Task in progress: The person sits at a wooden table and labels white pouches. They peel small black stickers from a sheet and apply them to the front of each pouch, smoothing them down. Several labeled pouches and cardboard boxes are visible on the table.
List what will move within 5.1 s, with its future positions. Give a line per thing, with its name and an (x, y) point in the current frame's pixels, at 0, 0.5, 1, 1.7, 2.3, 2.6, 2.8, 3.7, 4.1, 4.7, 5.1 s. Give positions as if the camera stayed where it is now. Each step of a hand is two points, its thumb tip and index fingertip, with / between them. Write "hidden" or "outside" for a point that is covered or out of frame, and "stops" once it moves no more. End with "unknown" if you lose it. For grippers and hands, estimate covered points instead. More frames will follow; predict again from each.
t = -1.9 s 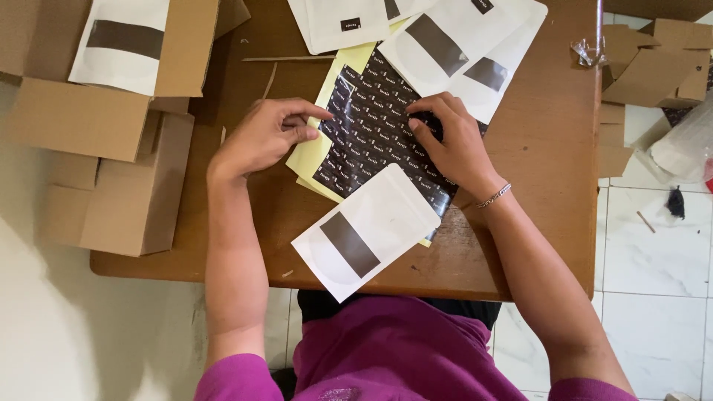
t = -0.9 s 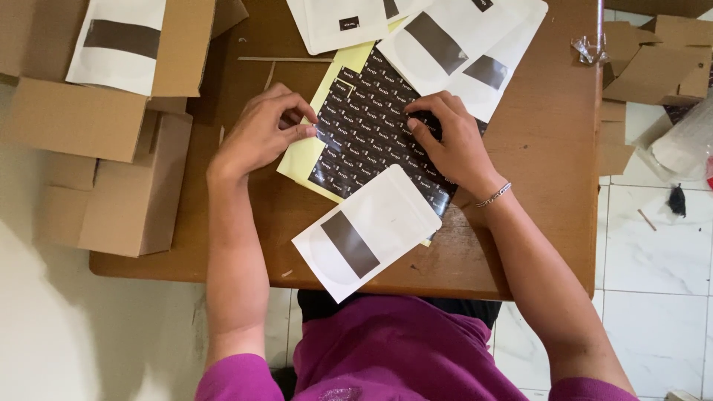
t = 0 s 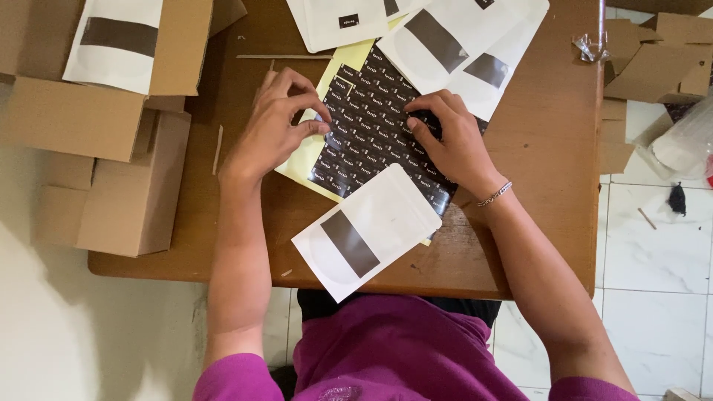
white pouch with dark window: (367, 232) (367, 232) (366, 234) (373, 195) (375, 194) (374, 194) (374, 194) (366, 146) (368, 149) (373, 160) (378, 162)
small black sticker: (331, 131) (338, 134) (387, 178) (382, 149) (385, 150) (394, 147) (405, 132) (418, 115) (410, 124) (410, 130) (431, 120)
left hand: (330, 131)/(328, 121) (344, 130)/(335, 100) (385, 182)/(379, 135) (372, 132)/(371, 132) (383, 134)/(372, 129) (388, 138)/(374, 119) (375, 124)/(365, 102) (355, 103)/(364, 90) (378, 132)/(375, 93) (385, 132)/(378, 107) (366, 105)/(376, 95)
right hand: (411, 120)/(407, 109) (411, 120)/(406, 109) (407, 183)/(407, 171) (405, 135)/(404, 141) (400, 147)/(401, 152) (408, 143)/(414, 148) (425, 132)/(423, 134) (438, 116)/(436, 122) (426, 123)/(428, 125) (427, 132)/(426, 131) (450, 121)/(447, 128)

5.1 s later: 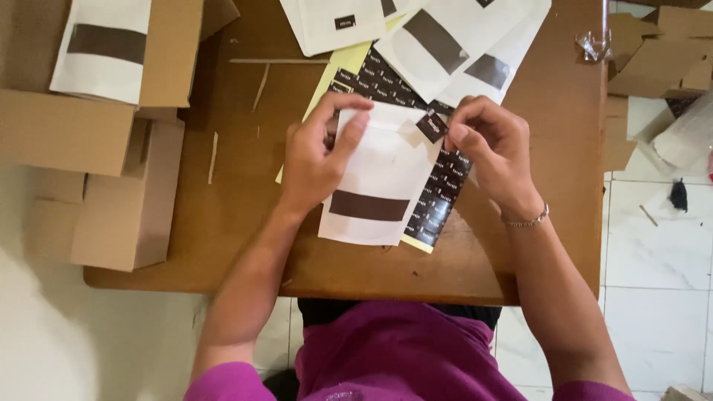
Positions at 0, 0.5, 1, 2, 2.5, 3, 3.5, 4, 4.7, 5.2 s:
small black sticker: (431, 127) (432, 129) (426, 128) (422, 122) (422, 120) (421, 121) (422, 119) (420, 120) (412, 133) (416, 157)
left hand: (364, 115)/(374, 103) (388, 143)/(377, 103) (383, 140)/(375, 103) (371, 117)/(372, 89) (370, 116)/(367, 77) (407, 156)/(362, 71) (403, 166)/(359, 66) (384, 138)/(345, 62) (379, 123)/(376, 128) (390, 167)/(401, 131)
right hand: (451, 128)/(447, 134) (457, 132)/(453, 135) (446, 131)/(443, 136) (440, 123)/(438, 130) (440, 123)/(438, 127) (444, 124)/(439, 129) (442, 118)/(440, 128) (440, 119)/(440, 128) (430, 134)/(427, 134) (437, 156)/(430, 157)

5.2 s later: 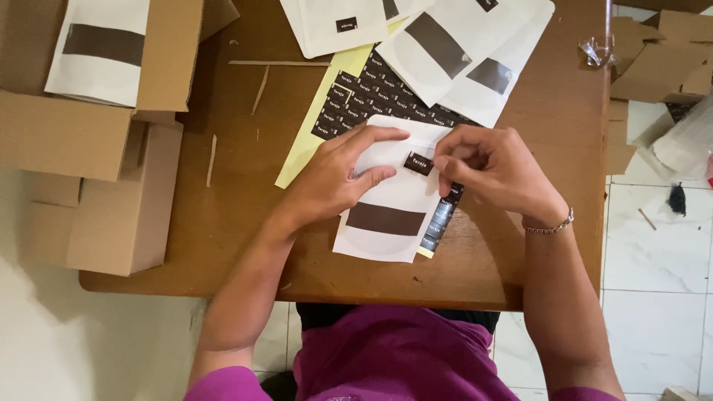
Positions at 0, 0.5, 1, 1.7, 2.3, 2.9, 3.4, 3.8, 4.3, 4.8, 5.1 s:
small black sticker: (419, 164) (416, 168) (414, 169) (415, 169) (414, 169) (414, 168) (412, 167) (413, 167) (407, 160) (401, 144) (399, 143)
left hand: (392, 174)/(404, 138) (397, 183)/(413, 141) (398, 185)/(413, 145) (400, 183)/(413, 146) (400, 177)/(413, 147) (399, 176)/(413, 148) (401, 173)/(414, 149) (401, 174)/(413, 148) (393, 165)/(405, 132) (391, 137)/(376, 79) (389, 135)/(375, 79)
right hand: (440, 164)/(433, 164) (443, 172)/(429, 167) (438, 170)/(426, 166) (438, 171)/(428, 168) (440, 173)/(429, 167) (437, 171)/(426, 165) (431, 166)/(430, 161) (430, 166)/(433, 164) (428, 156)/(438, 148) (401, 150)/(443, 86) (412, 140)/(432, 94)

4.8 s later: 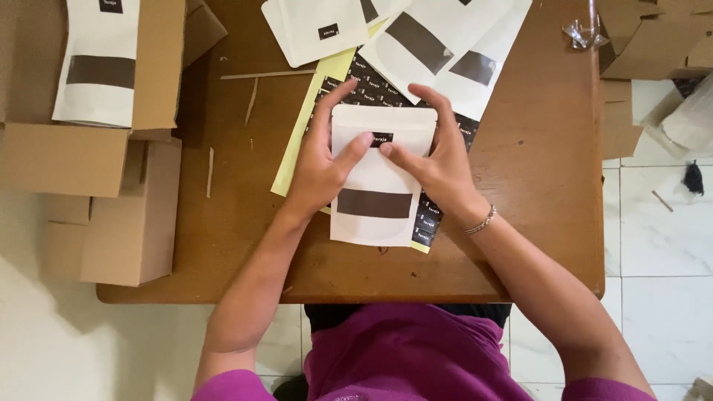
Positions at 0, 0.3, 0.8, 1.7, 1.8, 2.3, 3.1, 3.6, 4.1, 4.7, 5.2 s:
right hand: (383, 146)/(418, 81) (395, 136)/(411, 90) (390, 130)/(400, 95) (385, 136)/(402, 94) (387, 136)/(404, 94) (388, 141)/(403, 93) (388, 148)/(398, 98) (389, 132)/(402, 96) (389, 143)/(399, 99) stops

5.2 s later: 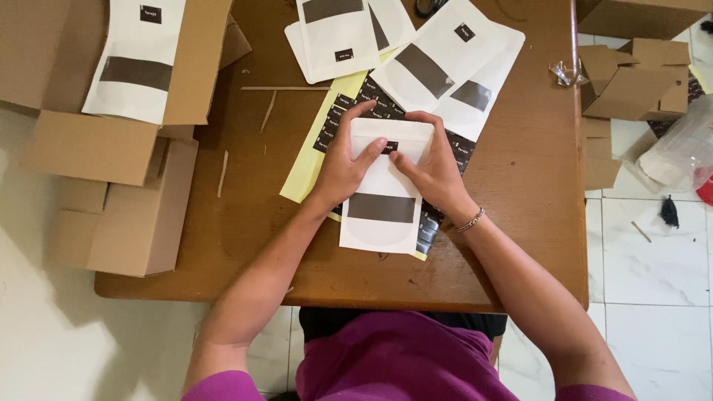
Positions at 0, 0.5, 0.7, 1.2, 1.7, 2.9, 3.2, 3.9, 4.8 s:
left hand: (384, 140)/(372, 102) (389, 156)/(372, 97) (382, 146)/(371, 98) (383, 148)/(371, 96) (384, 149)/(373, 95) (384, 153)/(376, 98) (383, 147)/(371, 96) (382, 154)/(371, 96) (379, 143)/(370, 98)
right hand: (392, 153)/(409, 115) (400, 139)/(411, 114) (395, 143)/(411, 114) (396, 144)/(412, 117) (400, 141)/(421, 105) (398, 142)/(421, 109) (399, 144)/(418, 105) stops

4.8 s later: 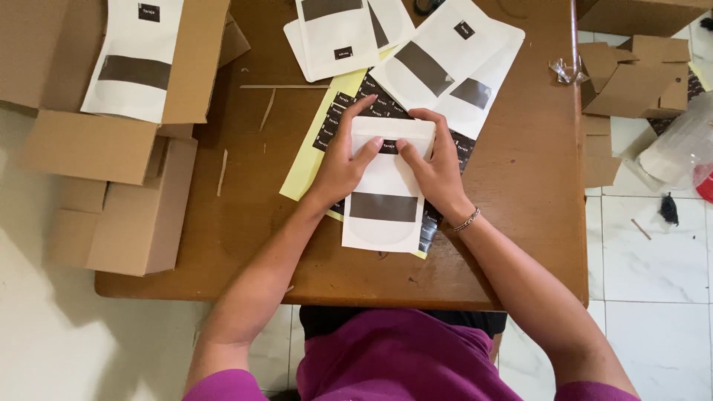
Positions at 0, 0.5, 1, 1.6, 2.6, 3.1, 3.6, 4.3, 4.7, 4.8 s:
white pouch with dark window: (387, 185) (388, 185) (389, 185) (386, 189) (387, 182) (383, 179) (379, 171) stops
small black sticker: (389, 146) (390, 146) (391, 147) (390, 150) (392, 142) (388, 139) (383, 132) stops
left hand: (379, 141)/(370, 96) (381, 138)/(375, 127) (389, 140)/(384, 115) (388, 146)/(375, 111) (369, 123)/(383, 131) (369, 123)/(367, 127) (353, 119)/(353, 129) (346, 115)/(350, 127) (352, 119)/(359, 129) (360, 116)/(367, 126)
right hand: (403, 140)/(413, 106) (406, 136)/(413, 120) (405, 132)/(420, 109) (398, 140)/(414, 112) (417, 135)/(432, 104) (414, 131)/(425, 100) (415, 125)/(407, 119) (427, 131)/(413, 135) (417, 127)/(406, 132) (416, 128)/(406, 134)

